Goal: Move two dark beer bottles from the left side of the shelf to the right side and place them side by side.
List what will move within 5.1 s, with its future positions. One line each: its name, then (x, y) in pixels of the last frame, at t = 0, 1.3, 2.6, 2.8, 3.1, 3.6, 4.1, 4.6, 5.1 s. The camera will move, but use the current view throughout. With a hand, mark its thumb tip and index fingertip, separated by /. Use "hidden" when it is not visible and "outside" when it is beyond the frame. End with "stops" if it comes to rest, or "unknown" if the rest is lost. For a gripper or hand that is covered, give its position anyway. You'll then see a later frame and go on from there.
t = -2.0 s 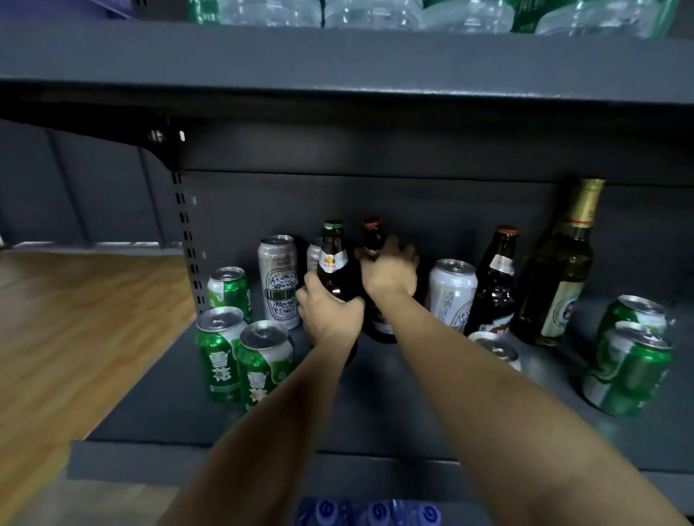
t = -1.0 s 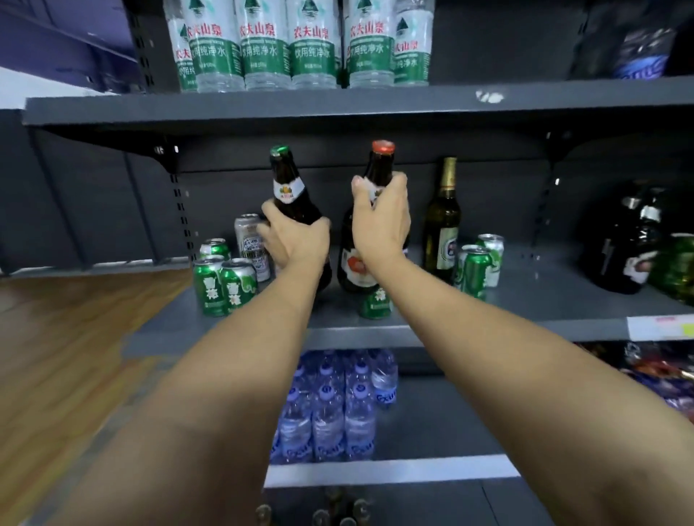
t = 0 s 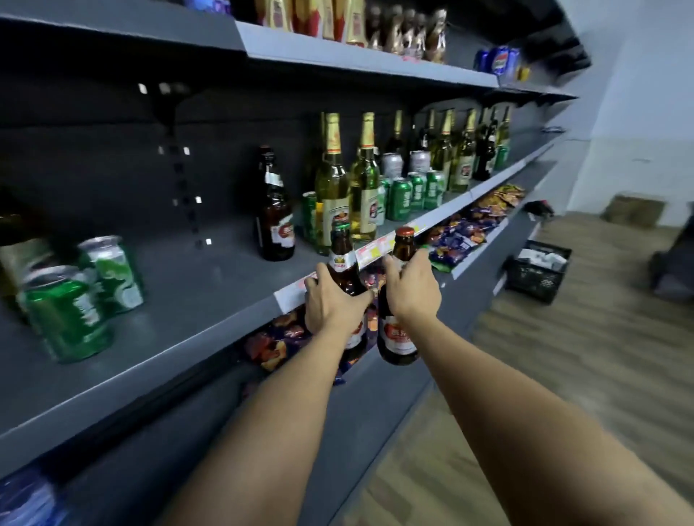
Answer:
dark beer bottle with green cap: (346, 291) (524, 214) (482, 156) (479, 155) (478, 154) (479, 159) (467, 161) (463, 160) (470, 155)
dark beer bottle with red cap: (400, 298) (568, 218) (491, 152) (487, 153) stops
yellow beer bottle with gold foil neck: (464, 154) (464, 154) (464, 154) (464, 154) (464, 154) (462, 151) (449, 152) stops
left hand: (371, 289)/(326, 270) (540, 214)/(508, 203) (487, 156)/(471, 149) (485, 157)/(469, 150) (483, 156)/(470, 145) (468, 158)/(451, 154) (454, 160)/(439, 155) (455, 162)/(439, 156) (461, 177)/(448, 180)
right hand: (388, 253)/(404, 267) (564, 191)/(575, 199) (487, 135)/(485, 136) (482, 135)/(480, 138) (478, 140)/(478, 137) (477, 137)/(476, 131) (464, 148)/(462, 143) (460, 149)/(461, 139) (473, 168)/(472, 156)

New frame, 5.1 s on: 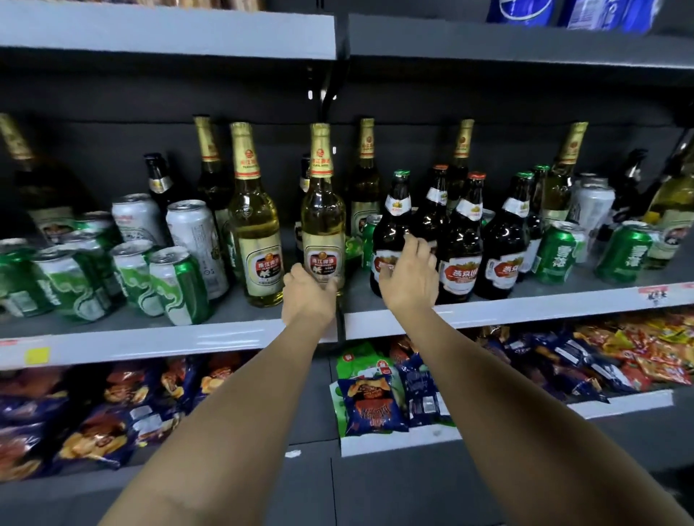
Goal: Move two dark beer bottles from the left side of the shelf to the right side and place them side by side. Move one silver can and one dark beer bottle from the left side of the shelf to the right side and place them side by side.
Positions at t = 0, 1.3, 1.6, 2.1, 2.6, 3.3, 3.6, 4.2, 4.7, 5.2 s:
left hand: (334, 278)/(304, 272) outside outside outside outside outside outside outside outside outside
right hand: (386, 265)/(408, 236) outside outside outside outside outside outside outside outside outside

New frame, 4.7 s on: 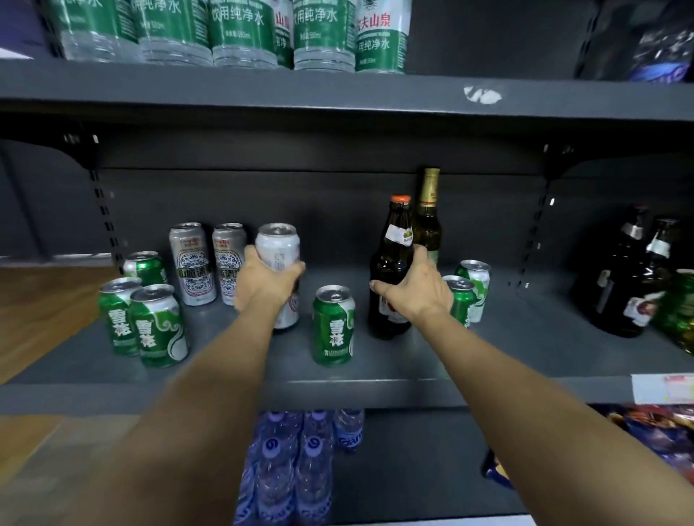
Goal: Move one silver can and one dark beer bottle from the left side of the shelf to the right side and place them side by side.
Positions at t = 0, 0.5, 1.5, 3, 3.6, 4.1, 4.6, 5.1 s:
tall silver beer can: (279, 274) (333, 308) outside outside outside hidden hidden hidden
dark beer bottle with orange cap: (393, 268) (505, 312) outside outside outside outside outside outside
left hand: (301, 261)/(265, 257) (368, 276)/(309, 281) outside outside outside outside outside outside
right hand: (372, 281)/(407, 257) (470, 329)/(522, 300) outside outside outside outside outside outside

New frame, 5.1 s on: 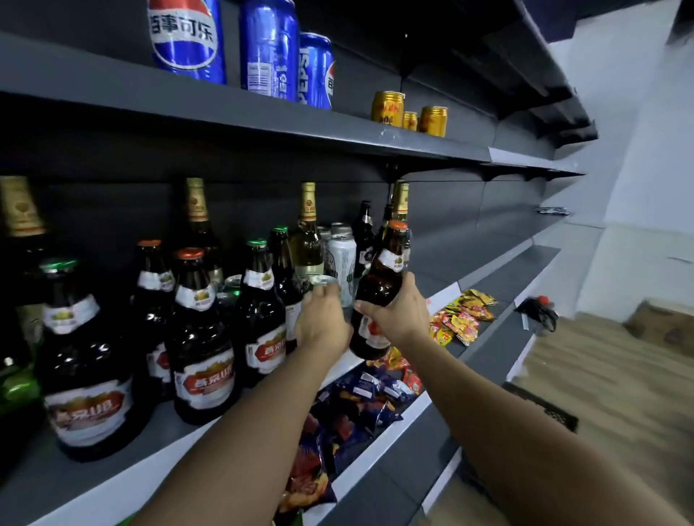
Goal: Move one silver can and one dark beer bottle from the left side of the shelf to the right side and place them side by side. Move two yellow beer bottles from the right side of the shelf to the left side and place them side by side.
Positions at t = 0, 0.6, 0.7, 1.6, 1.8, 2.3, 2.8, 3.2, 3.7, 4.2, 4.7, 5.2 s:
dark beer bottle with orange cap: (380, 291) (354, 269) (355, 272) (354, 274) (354, 274) (354, 274) (354, 274) (354, 274) (354, 274) (354, 274) (354, 274) hidden
yellow beer bottle with gold foil neck: (400, 215) (400, 215) (400, 215) (400, 215) (400, 215) (404, 238) (399, 238) (399, 237) (453, 227) (498, 316) outside hidden
yellow beer bottle with gold foil neck: hidden (402, 224) (402, 224) (402, 224) (402, 224) (402, 224) (394, 228) (400, 227) (463, 219) (486, 275) (459, 488) hidden
left hand: (338, 313)/(335, 280) (331, 287)/(330, 272) (333, 285)/(332, 272) (403, 256)/(402, 252) (412, 246)/(404, 235) (419, 238)/(376, 227) (408, 238)/(385, 233) (408, 240)/(385, 233) (460, 228)/(440, 227) (493, 307)/(478, 316) outside unknown
right hand: (355, 302)/(389, 280) (341, 280)/(361, 258) (341, 278)/(362, 260) (419, 236)/(426, 233) (416, 231)/(423, 230) (419, 225)/(416, 224) (392, 233)/(406, 227) (391, 236)/(403, 232) (452, 229)/(463, 228) (485, 294)/(482, 283) outside/(446, 471) unknown

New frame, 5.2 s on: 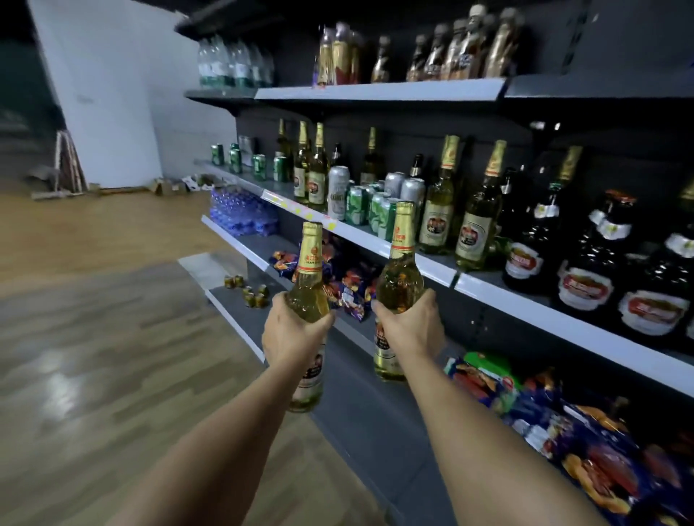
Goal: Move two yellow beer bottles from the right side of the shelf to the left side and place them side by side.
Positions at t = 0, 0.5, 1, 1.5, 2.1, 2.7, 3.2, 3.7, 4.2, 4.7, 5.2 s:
yellow beer bottle with gold foil neck: (307, 317) (275, 224) (257, 180) (252, 151) (272, 155) (280, 157) stops
yellow beer bottle with gold foil neck: (398, 293) (357, 197) (296, 165) (277, 150) (286, 153) (295, 157) stops
dark beer bottle with blue cap: hidden hidden (303, 165) (303, 165) (303, 165) (303, 165) (303, 165) (303, 165) (295, 163) (293, 161) (280, 162)
left hand: (334, 307)/(295, 296) (292, 213)/(266, 213) (267, 171)/(249, 171) (260, 145)/(247, 142) (276, 151)/(269, 147) (281, 154)/(276, 146) (278, 151)/(276, 144) (307, 168)/(313, 168) (302, 173)/(304, 165) (299, 175)/(300, 165) (288, 174)/(289, 165)
right hand: (372, 298)/(414, 297) (337, 201)/(373, 202) (277, 167)/(309, 168) (262, 151)/(287, 151) (275, 153)/(294, 154) (286, 158)/(302, 159) (285, 153)/(289, 149) (292, 158)/(302, 152) (328, 159)/(337, 164) (325, 165)/(338, 165) (308, 165)/(321, 168)

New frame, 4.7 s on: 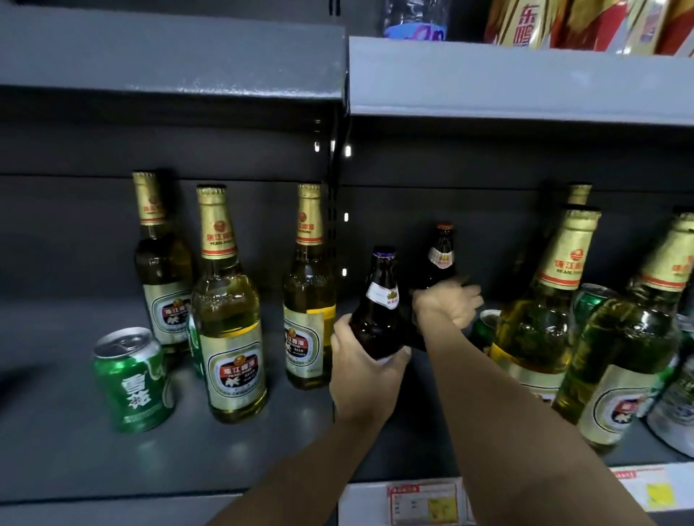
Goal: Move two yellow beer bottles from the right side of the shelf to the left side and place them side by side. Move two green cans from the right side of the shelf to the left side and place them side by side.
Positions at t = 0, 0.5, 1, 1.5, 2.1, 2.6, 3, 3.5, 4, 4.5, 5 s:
dark beer bottle with blue cap: (378, 323) (367, 355) (313, 399) outside outside outside outside outside outside outside outside
dark beer bottle with orange cap: (438, 284) (419, 303) (434, 385) outside hidden hidden hidden outside outside outside outside
left hand: (409, 351)/(360, 315) (402, 375)/(343, 334) (375, 410)/(272, 355) outside unknown
right hand: (420, 286)/(460, 277) (385, 303)/(432, 300) (389, 385)/(456, 375) outside unknown

